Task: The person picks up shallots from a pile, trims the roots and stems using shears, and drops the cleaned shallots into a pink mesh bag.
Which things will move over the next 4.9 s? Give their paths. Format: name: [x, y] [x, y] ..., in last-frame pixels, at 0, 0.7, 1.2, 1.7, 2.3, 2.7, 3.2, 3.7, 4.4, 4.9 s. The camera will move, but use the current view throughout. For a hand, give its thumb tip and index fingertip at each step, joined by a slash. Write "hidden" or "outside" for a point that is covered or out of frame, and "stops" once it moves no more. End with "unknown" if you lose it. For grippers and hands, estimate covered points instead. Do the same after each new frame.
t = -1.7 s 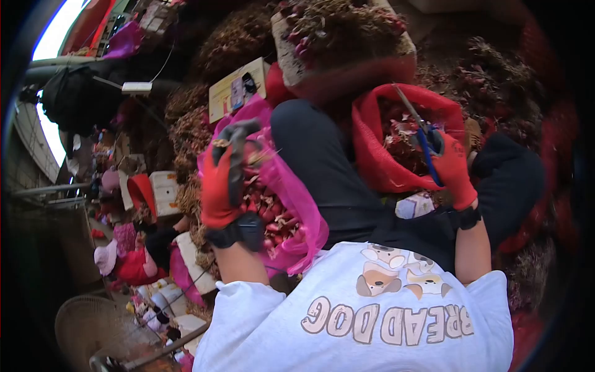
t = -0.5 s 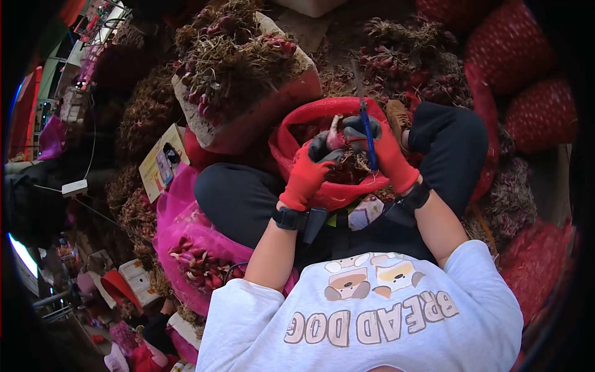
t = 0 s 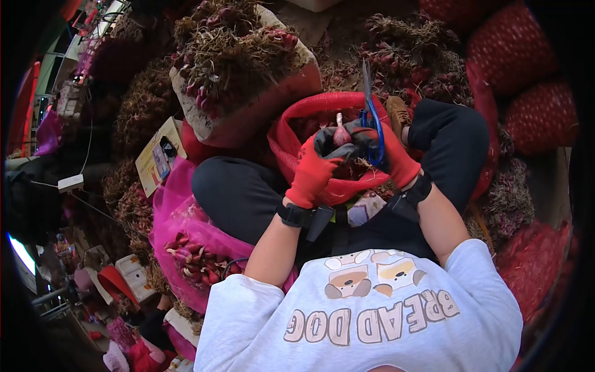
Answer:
blue-handled shears: [369, 107] [364, 111] [374, 112] [360, 119] [366, 116] [355, 124] [350, 133] [356, 140] [357, 144] [355, 139]
shallot with pale stem: [341, 136] [323, 127] [338, 128] [340, 135] [333, 128] [339, 136] [321, 126] [319, 127] [322, 130] [329, 123]
left hand: [346, 156]/[340, 132] [327, 143]/[327, 123] [341, 152]/[345, 135] [345, 148]/[341, 126] [329, 135]/[331, 118] [331, 150]/[337, 136] [321, 137]/[324, 124] [318, 137]/[319, 121] [319, 140]/[323, 123] [325, 135]/[323, 115]
right hand: [361, 131]/[350, 128] [357, 126]/[351, 124] [352, 135]/[352, 125] [351, 137]/[350, 120] [357, 130]/[351, 123] [350, 139]/[347, 142] [349, 144]/[354, 130] [356, 159]/[365, 141] [359, 156]/[373, 149] [354, 156]/[354, 146]

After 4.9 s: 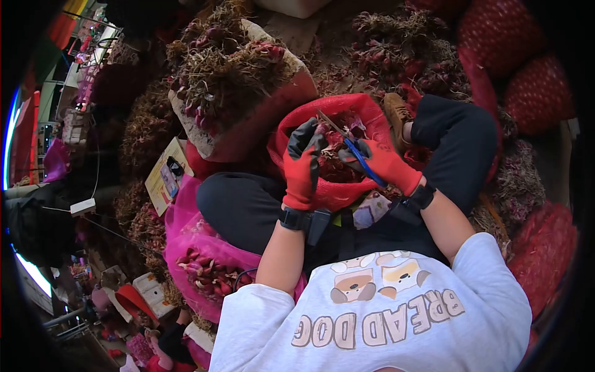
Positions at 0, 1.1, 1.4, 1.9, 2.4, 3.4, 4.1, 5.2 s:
blue-handled shears: [349, 142] [353, 146] [363, 129] [366, 113] [360, 118] [357, 116] [349, 129] [358, 117]
shallot with pale stem: [320, 130] [310, 125] [322, 128] [341, 138] [333, 145] [336, 139] [332, 144] [326, 136]
left hand: [318, 142]/[313, 123] [307, 140]/[307, 123] [317, 142]/[314, 122] [311, 143]/[315, 130] [323, 148]/[331, 143] [321, 145]/[322, 129] [329, 151]/[333, 141] [316, 150]/[322, 132]
right hand: [348, 160]/[348, 150] [356, 163]/[354, 161] [359, 142]/[355, 148] [352, 143]/[345, 130] [353, 145]/[341, 138] [351, 140]/[342, 130] [344, 149]/[340, 149] [352, 132]/[345, 128]

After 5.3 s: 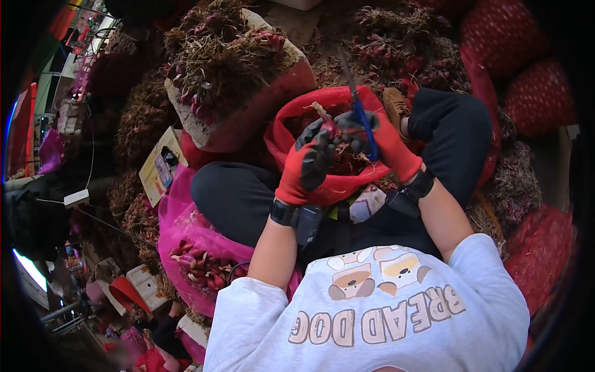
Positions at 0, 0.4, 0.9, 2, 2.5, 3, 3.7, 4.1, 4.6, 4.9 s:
blue-handled shears: [358, 105] [342, 124] [364, 102] [336, 131] [274, 97] [218, 84] [224, 73] [249, 81] [204, 101] [235, 99]
pink-purple shallot: hidden hidden hidden hidden hidden hidden hidden [187, 110] [184, 110] [183, 98]
left hand: [314, 148]/[324, 130] [330, 138]/[332, 123] [312, 130]/[329, 126] [207, 108]/[189, 101] [204, 93]/[212, 97] [206, 95]/[213, 98] [184, 94]/[186, 101] [186, 111]/[182, 102] [188, 111]/[185, 101] [171, 101]/[179, 97]
right hand: [352, 128]/[344, 123] [346, 140]/[343, 125] [358, 116]/[350, 112] [343, 144]/[350, 126] [272, 114]/[278, 104] [210, 95]/[225, 99] [214, 88]/[214, 92] [241, 91]/[250, 87] [205, 106]/[207, 112] [242, 103]/[250, 105]

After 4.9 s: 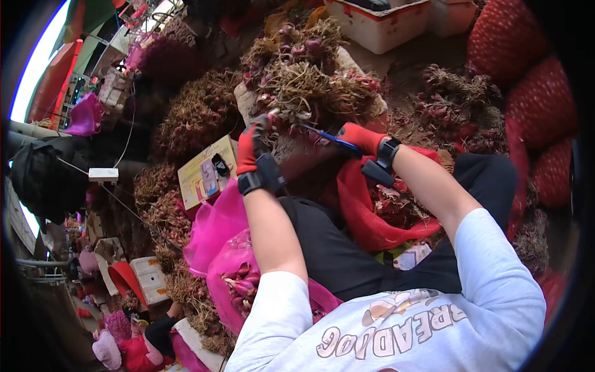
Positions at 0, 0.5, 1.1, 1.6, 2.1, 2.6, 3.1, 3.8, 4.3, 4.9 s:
blue-handled shears: [325, 136] [434, 155] [435, 158] [430, 157] [421, 170] [413, 166] [429, 171] [434, 160] [416, 190] [414, 192]
pink-purple shallot: [272, 117] [417, 175] [407, 179] [410, 187] [410, 185] [405, 184] [397, 171] [399, 176] [381, 163] [395, 169]
left hand: [260, 117]/[268, 115] [408, 186]/[412, 174] [409, 188]/[408, 175] [407, 203]/[407, 178] [409, 196]/[412, 180] [403, 194]/[406, 182] [394, 187]/[397, 177] [392, 175]/[397, 168] [370, 175]/[375, 158] [395, 175]/[396, 165]
right hand: [332, 142]/[337, 145] [428, 178]/[420, 172] [425, 178]/[422, 174] [422, 182]/[419, 172] [421, 176]/[424, 166] [412, 184]/[416, 171] [426, 175]/[419, 172] [429, 174]/[420, 178] [411, 214]/[419, 192] [413, 202]/[420, 197]

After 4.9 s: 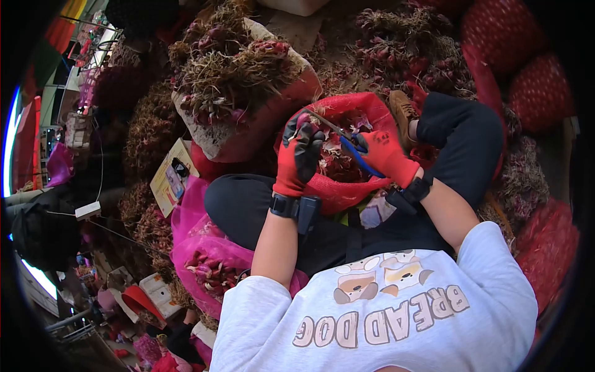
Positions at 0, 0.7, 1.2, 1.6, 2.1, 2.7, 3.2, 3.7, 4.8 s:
blue-handled shears: [346, 140] [345, 141] [355, 133] [353, 135] [347, 138] [358, 134] [357, 134] [354, 143] [368, 97]
pink-purple shallot: [306, 122] [300, 117] [294, 116] [303, 119] [305, 120] [301, 125] [299, 124] [299, 123] [341, 129]
left hand: [306, 129]/[308, 117] [298, 122]/[293, 105] [292, 127]/[284, 105] [302, 128]/[296, 105] [308, 129]/[300, 106] [293, 125]/[299, 107] [296, 136]/[291, 108] [295, 133]/[288, 108] [338, 144]/[335, 123]
right hand: [346, 151]/[357, 144] [346, 157]/[348, 145] [357, 153]/[361, 139] [358, 153]/[370, 140] [353, 149]/[355, 144] [367, 151]/[375, 134] [364, 154]/[363, 145] [358, 161]/[355, 154] [355, 121]/[346, 111]

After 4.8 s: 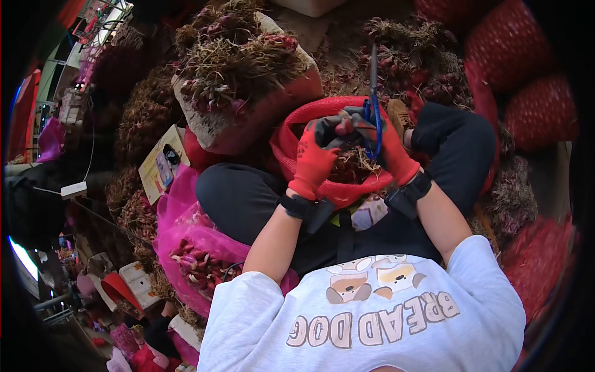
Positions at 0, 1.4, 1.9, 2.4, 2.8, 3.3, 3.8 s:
blue-handled shears: [374, 99] [367, 103] [349, 125] [353, 134] [354, 131] [340, 128] [344, 120]
pink-purple shallot: [344, 127] [343, 132] [316, 120] [303, 118] [218, 211] hidden hidden
left hand: [339, 143]/[338, 121] [334, 140]/[332, 127] [324, 133]/[310, 113] [308, 127]/[298, 110] [226, 224]/[214, 202] [162, 275]/[148, 269] [248, 100]/[223, 113]
right hand: [360, 120]/[350, 111] [356, 128]/[347, 118] [351, 141]/[358, 127] [360, 146]/[367, 136] [355, 145]/[366, 132] [348, 143]/[351, 126] [353, 139]/[361, 118]

